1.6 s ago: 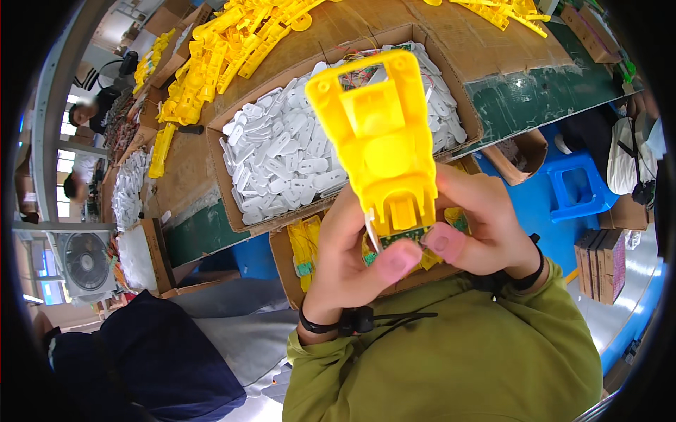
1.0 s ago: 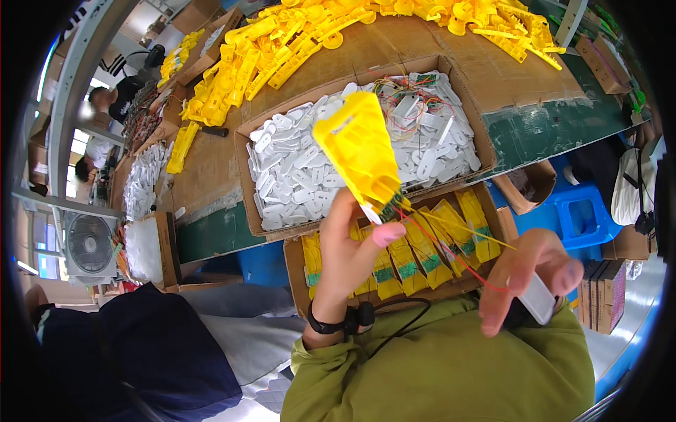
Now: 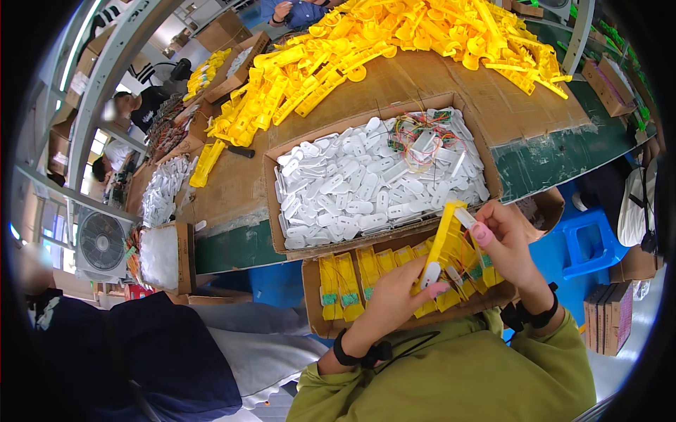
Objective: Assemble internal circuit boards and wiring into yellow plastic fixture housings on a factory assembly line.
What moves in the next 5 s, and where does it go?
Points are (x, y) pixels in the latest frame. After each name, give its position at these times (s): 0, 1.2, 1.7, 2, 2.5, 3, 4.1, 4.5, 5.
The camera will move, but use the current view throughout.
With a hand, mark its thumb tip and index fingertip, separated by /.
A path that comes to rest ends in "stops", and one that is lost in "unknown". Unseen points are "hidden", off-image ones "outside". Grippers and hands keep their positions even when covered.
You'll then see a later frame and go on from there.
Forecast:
yellow plastic housing: (441, 248) (434, 261) (440, 258) (386, 291) (355, 295) stops
yellow plastic housing: hidden hidden hidden hidden hidden hidden (499, 105) (503, 92) (425, 130)
small white plastic piece: hidden hidden hidden hidden hidden hidden (326, 186) (303, 189) (409, 168)
left hand: (446, 289)/(434, 257) (431, 303)/(425, 270) (436, 302)/(429, 277) (388, 319)/(382, 310) (351, 300)/(342, 286) (315, 255)/(310, 237) (321, 194)/(318, 190) (298, 195)/(293, 184) (407, 180)/(401, 176)
right hand: (473, 228)/(478, 227) (465, 224)/(436, 238) (466, 221)/(437, 224) (470, 223)/(455, 221) (517, 143)/(505, 144) (463, 71)/(464, 66) (508, 113)/(493, 87) (500, 80)/(497, 78) (440, 127)/(422, 113)

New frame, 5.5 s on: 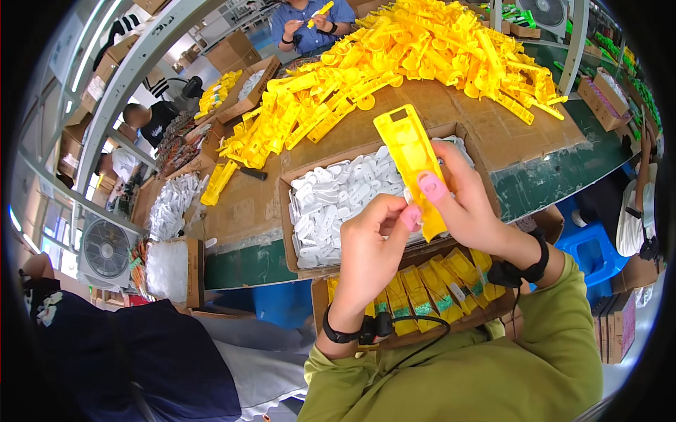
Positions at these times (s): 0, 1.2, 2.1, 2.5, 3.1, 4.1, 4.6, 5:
yellow plastic housing: (413, 169) (404, 171) (365, 223) (359, 227) (347, 222) (371, 245) (407, 304) (380, 195)
small white plastic piece: (410, 203) (398, 204) hidden hidden hidden (388, 282) (384, 270) (381, 260)
green circuit board with wires: hidden hidden hidden (445, 150) (463, 70) (467, 255) (462, 238) (437, 275)
left hand: (415, 210)/(410, 211) (401, 217)/(392, 199) (347, 226)/(355, 213) (338, 229)/(357, 217) (318, 215)/(353, 210) (458, 270)/(433, 234) (456, 250)/(432, 233) (308, 247)/(423, 200)
right hand: (423, 180)/(419, 148) (415, 188)/(415, 152) (385, 193)/(377, 197) (447, 143)/(456, 144) (476, 78)/(478, 71) (470, 261)/(483, 256) (469, 250)/(487, 248) (454, 283)/(471, 280)

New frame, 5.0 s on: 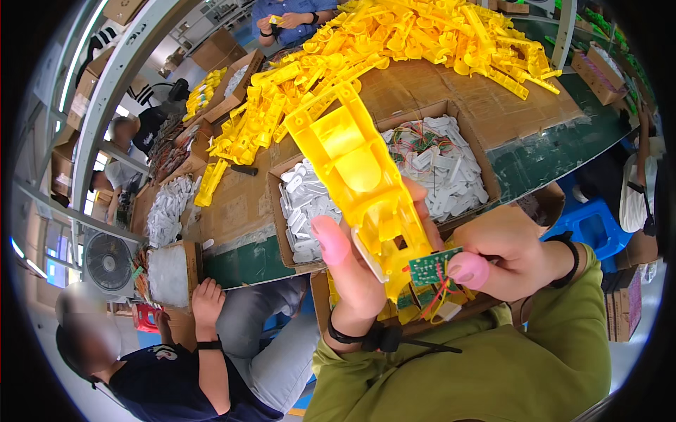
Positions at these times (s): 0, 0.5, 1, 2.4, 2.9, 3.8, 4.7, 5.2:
yellow plastic housing: (362, 185) (357, 184) (368, 176) (453, 159) (457, 169) (434, 169) (445, 161) (427, 189)
small white plastic piece: (369, 256) (369, 252) (367, 241) (420, 234) (427, 239) hidden hidden (438, 262)
green circuit board with wires: (433, 268) (401, 258) (392, 245) (440, 239) (450, 259) (453, 249) (465, 241) (466, 266)
left hand: (287, 248)/(412, 186) (293, 228)/(397, 182) (310, 205)/(388, 172) (428, 258)/(411, 248) (433, 263)/(421, 231) (448, 267)/(435, 231) (452, 258)/(450, 232) (463, 267)/(437, 224)
right hand: (452, 276)/(471, 270) (423, 268)/(447, 261) (412, 254)/(433, 245) (460, 249)/(428, 202) (466, 269)/(441, 205) (474, 236)/(441, 210) (485, 238)/(452, 204) (484, 261)/(456, 194)

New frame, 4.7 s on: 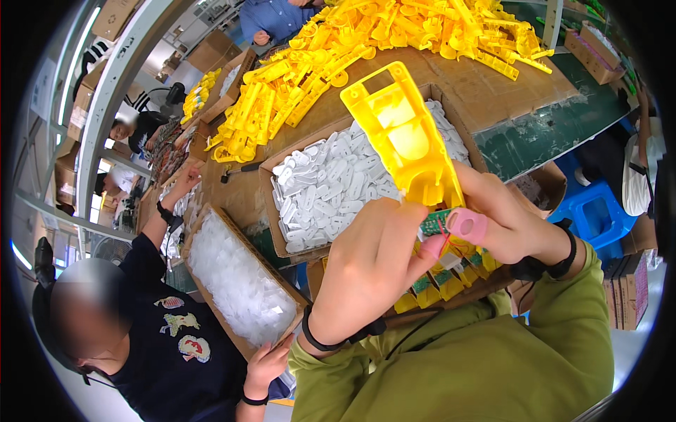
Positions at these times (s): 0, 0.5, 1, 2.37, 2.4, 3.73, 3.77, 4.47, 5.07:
yellow plastic housing: (410, 142) (387, 171) (367, 163) (367, 179) (373, 178) (449, 217) (449, 215) (385, 183) (380, 277)
small white plastic piece: hidden (403, 244) (383, 232) (349, 234) (355, 235) (417, 256) (417, 253) (368, 222) (362, 292)
green circuit board with wires: (436, 223) (434, 249) (427, 232) (394, 236) (399, 240) hidden hidden (409, 238) (395, 283)
left hand: (428, 241)/(419, 213) (434, 249)/(403, 206) (416, 229)/(396, 190) (372, 247)/(352, 217) (378, 250)/(363, 219) (436, 277)/(424, 239) (436, 273)/(423, 236) (387, 227)/(390, 195) (373, 298)/(371, 287)
right hand: (454, 218)/(421, 185) (452, 242)/(418, 173) (436, 223)/(401, 166) (514, 245)/(532, 195) (519, 239)/(532, 184) (457, 170)/(427, 198) (456, 165)/(426, 193) (414, 226)/(393, 194) (455, 248)/(445, 227)

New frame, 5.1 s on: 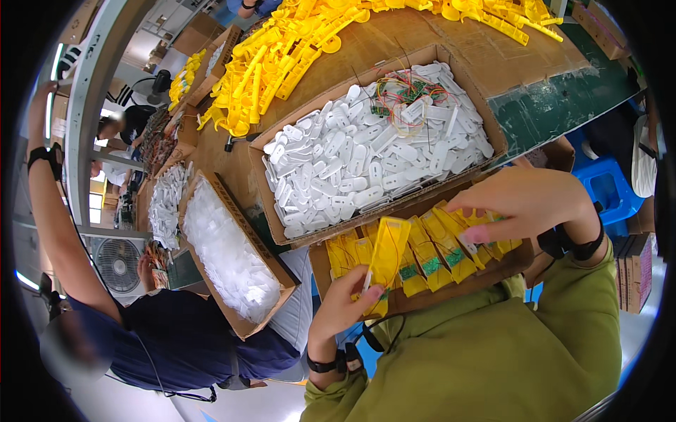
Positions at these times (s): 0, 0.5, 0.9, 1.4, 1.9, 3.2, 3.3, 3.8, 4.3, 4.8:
small white plastic piece: (368, 280) (384, 284) hidden hidden hidden hidden hidden hidden hidden hidden
green circuit board with wires: (402, 263) (393, 285) (393, 284) (393, 284) (393, 284) hidden hidden hidden hidden hidden
pile of yellow plastic housings: (333, 19) (333, 19) (333, 19) (333, 19) (333, 19) outside outside outside outside outside
left hand: (380, 287)/(377, 273) (383, 283)/(362, 255) (369, 277)/(352, 247) (360, 225)/(358, 208) (384, 215)/(374, 196) (381, 219)/(371, 203) (384, 219)/(373, 203) (387, 216)/(376, 200) stops
right hand: (472, 236)/(460, 210) (495, 143)/(484, 143) (515, 44)/(518, 20) (497, 43)/(511, 30) (560, 36)/(554, 12) outside outside outside outside outside

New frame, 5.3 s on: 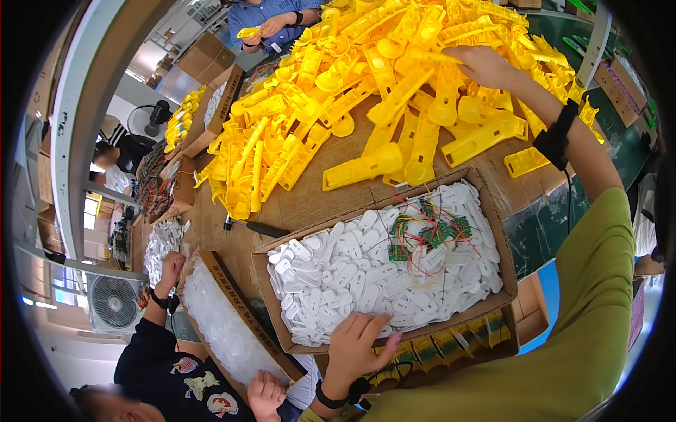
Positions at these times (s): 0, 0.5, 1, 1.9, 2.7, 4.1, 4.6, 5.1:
yellow plastic housing: hidden hidden hidden hidden (444, 104) (521, 132) (523, 248) (450, 321)
pile of yellow plastic housings: (396, 79) (400, 81) (387, 89) (380, 89) (368, 101) (383, 101) stops
left hand: (397, 333)/(387, 320) (398, 333)/(388, 320) (397, 331)/(387, 316) (401, 330)/(391, 317) (399, 325)/(389, 313) (399, 322)/(390, 311) (354, 310)/(350, 296) (353, 300)/(350, 286)
right hand: (464, 62)/(450, 46) (502, 38)/(495, 26) (503, 44)/(491, 27) (457, 34)/(443, 19) (475, 109)/(460, 91) (552, 159)/(539, 127) (561, 251)/(528, 236) (477, 350)/(456, 316)

